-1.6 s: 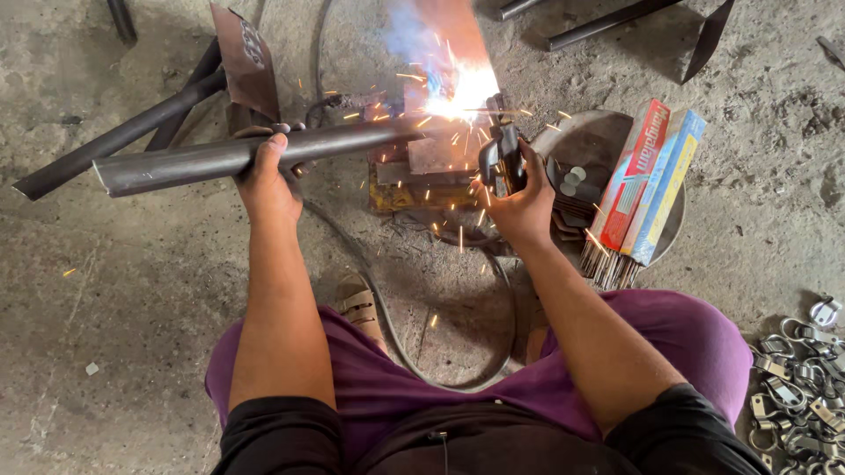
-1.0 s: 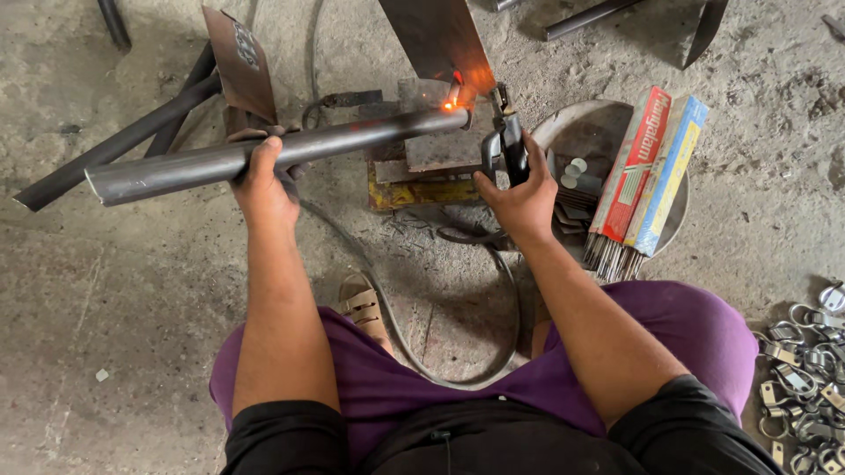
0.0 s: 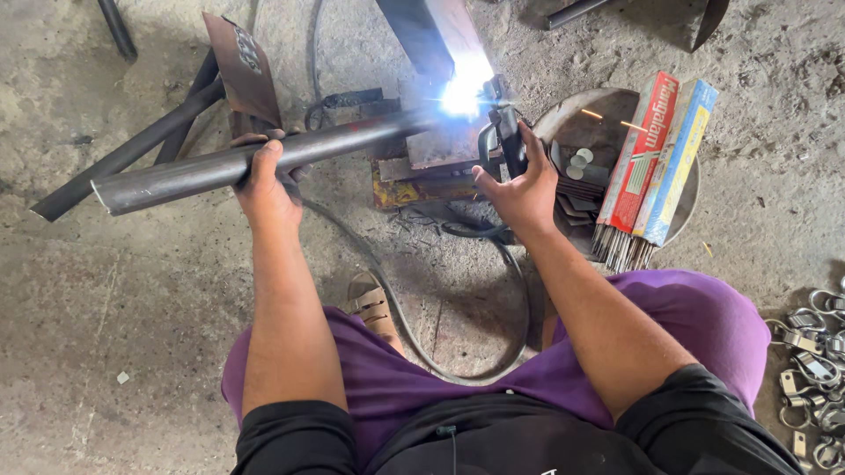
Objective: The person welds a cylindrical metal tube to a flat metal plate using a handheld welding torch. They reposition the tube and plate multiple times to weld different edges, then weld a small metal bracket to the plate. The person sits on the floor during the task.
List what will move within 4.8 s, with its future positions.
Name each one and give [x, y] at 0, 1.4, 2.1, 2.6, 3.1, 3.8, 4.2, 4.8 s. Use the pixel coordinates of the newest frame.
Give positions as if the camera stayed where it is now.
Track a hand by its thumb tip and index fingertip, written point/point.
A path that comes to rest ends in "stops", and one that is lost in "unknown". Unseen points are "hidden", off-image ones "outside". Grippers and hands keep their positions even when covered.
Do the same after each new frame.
metal tube with welded plate (hoe): [346, 139] [342, 139] [351, 138] [479, 179] [489, 174] [497, 182] [494, 182] [491, 202]
black welding torch: [507, 135] [502, 135] [531, 111] [535, 126] [517, 135] [519, 135] [516, 132] [511, 157]
left hand: [273, 145]/[253, 137] [273, 145]/[255, 136] [294, 139]/[268, 131] [537, 296]/[548, 288] [556, 313]/[563, 306] [557, 313]/[567, 304] [555, 312]/[566, 302] [549, 327]/[556, 320]
right hand: [478, 170]/[521, 122] [473, 170]/[519, 122] [488, 151]/[541, 103] [519, 179]/[554, 115] [507, 185]/[533, 128] [510, 183]/[533, 128] [509, 184]/[532, 130] [500, 203]/[518, 153]

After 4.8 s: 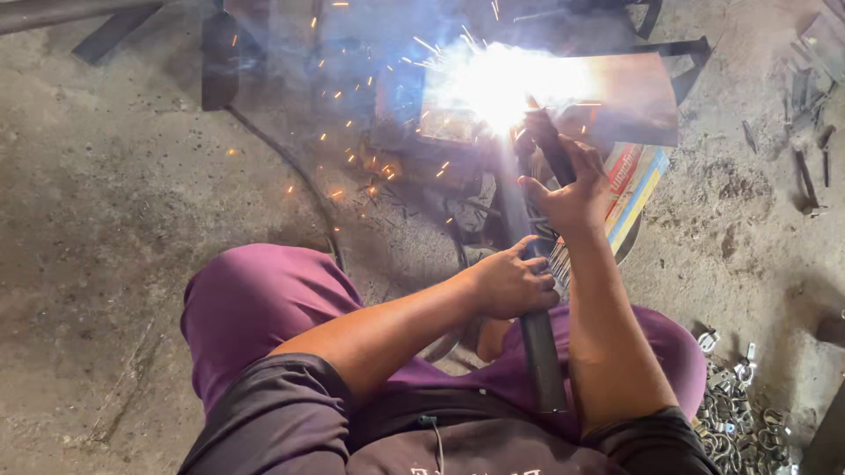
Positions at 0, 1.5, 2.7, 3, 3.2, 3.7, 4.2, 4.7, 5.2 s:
metal tube with welded plate (hoe): [510, 182] [521, 175] [527, 108] [532, 97] [537, 93] [534, 89] [537, 88] [530, 84] [530, 82]
black welding torch: [549, 142] [562, 121] [591, 152] [577, 144] [570, 138] [565, 131] stops
left hand: [532, 305]/[539, 300] [547, 284]/[557, 279] [501, 175]/[515, 147] [500, 131]/[505, 108] [502, 121]/[506, 100] [502, 115]/[504, 93] [503, 114]/[501, 82] [496, 102]/[499, 79] [498, 100]/[496, 79]
right hand: [524, 182]/[557, 141] [540, 165]/[576, 124] [570, 186]/[607, 150] [555, 173]/[591, 142] [548, 166]/[584, 136] [544, 162]/[579, 131] stops

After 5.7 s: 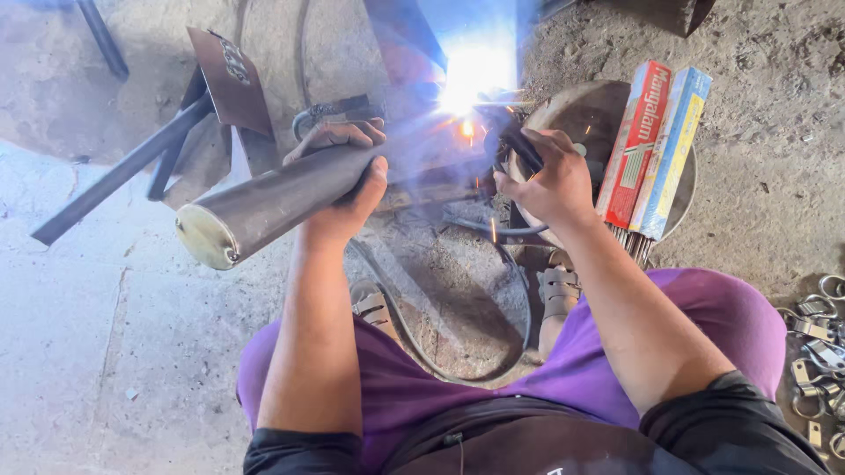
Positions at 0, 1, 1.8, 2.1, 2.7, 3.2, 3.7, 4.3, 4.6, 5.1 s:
metal tube with welded plate (hoe): [404, 140] [374, 125] [387, 120] [394, 118] [406, 113] [389, 83] [389, 82] [392, 78] [393, 78] [452, 139]
black welding torch: [515, 139] [504, 139] [501, 150] [497, 154] [496, 158] [490, 156] [487, 158] [491, 154] [498, 154] [566, 123]
left hand: [382, 160]/[365, 147] [398, 130]/[374, 111] [409, 118]/[386, 104] [415, 113]/[394, 100] [434, 97]/[411, 88] [430, 68]/[391, 57] [429, 64]/[402, 59] [431, 63]/[409, 64] [433, 64]/[412, 62] [445, 158]/[428, 138]
right hand: [499, 179]/[525, 132] [491, 178]/[520, 135] [487, 184]/[516, 143] [480, 186]/[511, 151] [475, 185]/[507, 155] [471, 178]/[504, 158] [469, 176]/[498, 161] [473, 172]/[491, 169] [477, 170]/[491, 167] [575, 123]/[562, 123]

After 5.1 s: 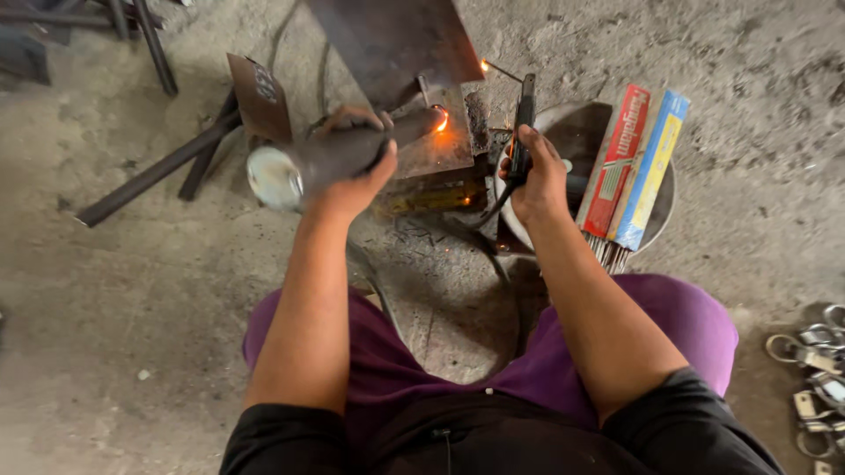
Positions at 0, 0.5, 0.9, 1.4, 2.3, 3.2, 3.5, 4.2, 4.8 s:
metal tube with welded plate (hoe): [399, 129] [411, 167] [418, 170] [417, 181] [407, 177] [400, 173] stops
black welding torch: [523, 129] [480, 132] [463, 125] [463, 127] [467, 128] [469, 128] stops
left hand: [394, 146]/[377, 127] [425, 261]/[439, 251] [448, 290]/[451, 286] [446, 276]/[455, 279] [432, 275]/[450, 266] [416, 278]/[432, 257] [416, 274]/[432, 255] [414, 276]/[431, 256] [411, 275]/[425, 260]
right hand: [528, 128]/[522, 131] [474, 176]/[503, 120] [462, 165]/[474, 112] [461, 165]/[474, 115] [463, 165]/[478, 116] [463, 163]/[481, 120] [466, 164]/[480, 115] [464, 161]/[484, 115] [462, 158]/[486, 116]

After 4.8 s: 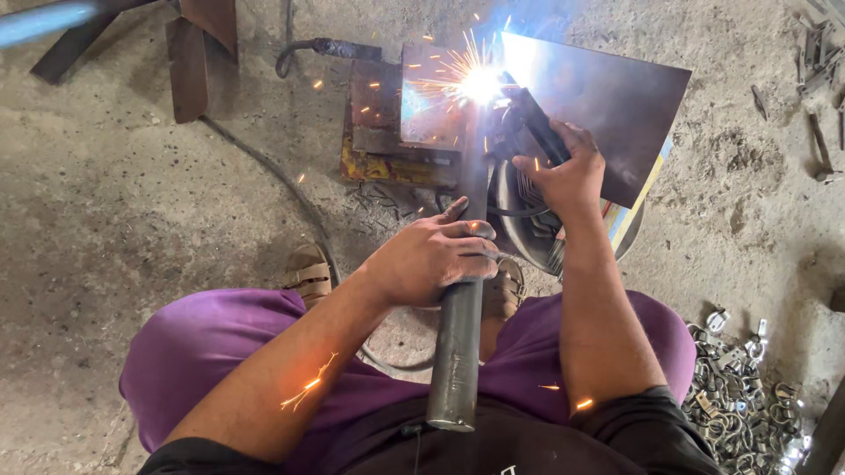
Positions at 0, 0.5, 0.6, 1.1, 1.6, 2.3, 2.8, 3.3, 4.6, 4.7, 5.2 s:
metal tube with welded plate (hoe): [474, 169] [474, 171] [474, 171] [470, 171] [469, 168] [467, 170] [468, 169] [467, 164] outside outside outside
black welding torch: [536, 124] [535, 128] [536, 127] [536, 135] [524, 139] [518, 138] [516, 138] [588, 106] [779, 181] [776, 181] [751, 192]
gray flat metal plate: hidden hidden hidden hidden hidden hidden hidden hidden [575, 106] [575, 106] [512, 92]
left hand: [465, 287]/[490, 274] [465, 284]/[487, 277] [467, 283]/[488, 277] [459, 289]/[483, 275] [462, 284]/[484, 266] [461, 286]/[486, 265] [461, 286]/[486, 265] [474, 272]/[489, 246] outside outside [526, 111]/[523, 104]
right hand: [518, 161]/[552, 123] [519, 162]/[554, 125] [519, 160]/[554, 124] [516, 158]/[555, 125] [503, 170]/[540, 137] [493, 173]/[529, 149] [492, 175]/[529, 150] [584, 146]/[600, 113] [790, 194]/[762, 190] [787, 195]/[759, 191] [761, 202]/[740, 196]

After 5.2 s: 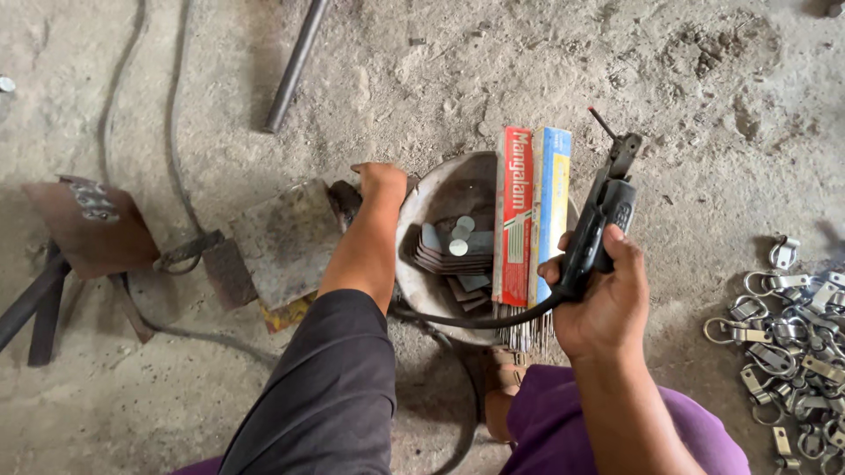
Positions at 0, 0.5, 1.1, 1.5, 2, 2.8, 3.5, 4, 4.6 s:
black welding torch: [602, 222] [607, 219] [590, 233] [548, 257] [549, 248] [544, 250] [598, 251] [620, 252] [486, 260]
gray flat metal plate: [347, 197] [399, 161] [259, 167] [300, 242] [275, 244] [291, 229] stops
small bent metal bracket: [453, 244] [453, 244] [453, 244] [453, 244] [453, 244] [453, 244] [452, 246] [424, 250] [319, 284]
left hand: [393, 186]/[391, 176] [395, 142]/[395, 147] [281, 240]/[288, 196] [331, 304]/[342, 272] [317, 298]/[326, 270] [328, 292]/[334, 268] [444, 241]/[447, 237] [401, 274]/[393, 270] [331, 309]/[317, 294]
right hand: [618, 232]/[594, 230] [630, 229]/[601, 225] [617, 233]/[584, 235] [571, 251]/[541, 259] [575, 245]/[544, 256] [569, 243]/[537, 255] [629, 247]/[594, 252] [650, 249]/[615, 258] [490, 260]/[474, 268]

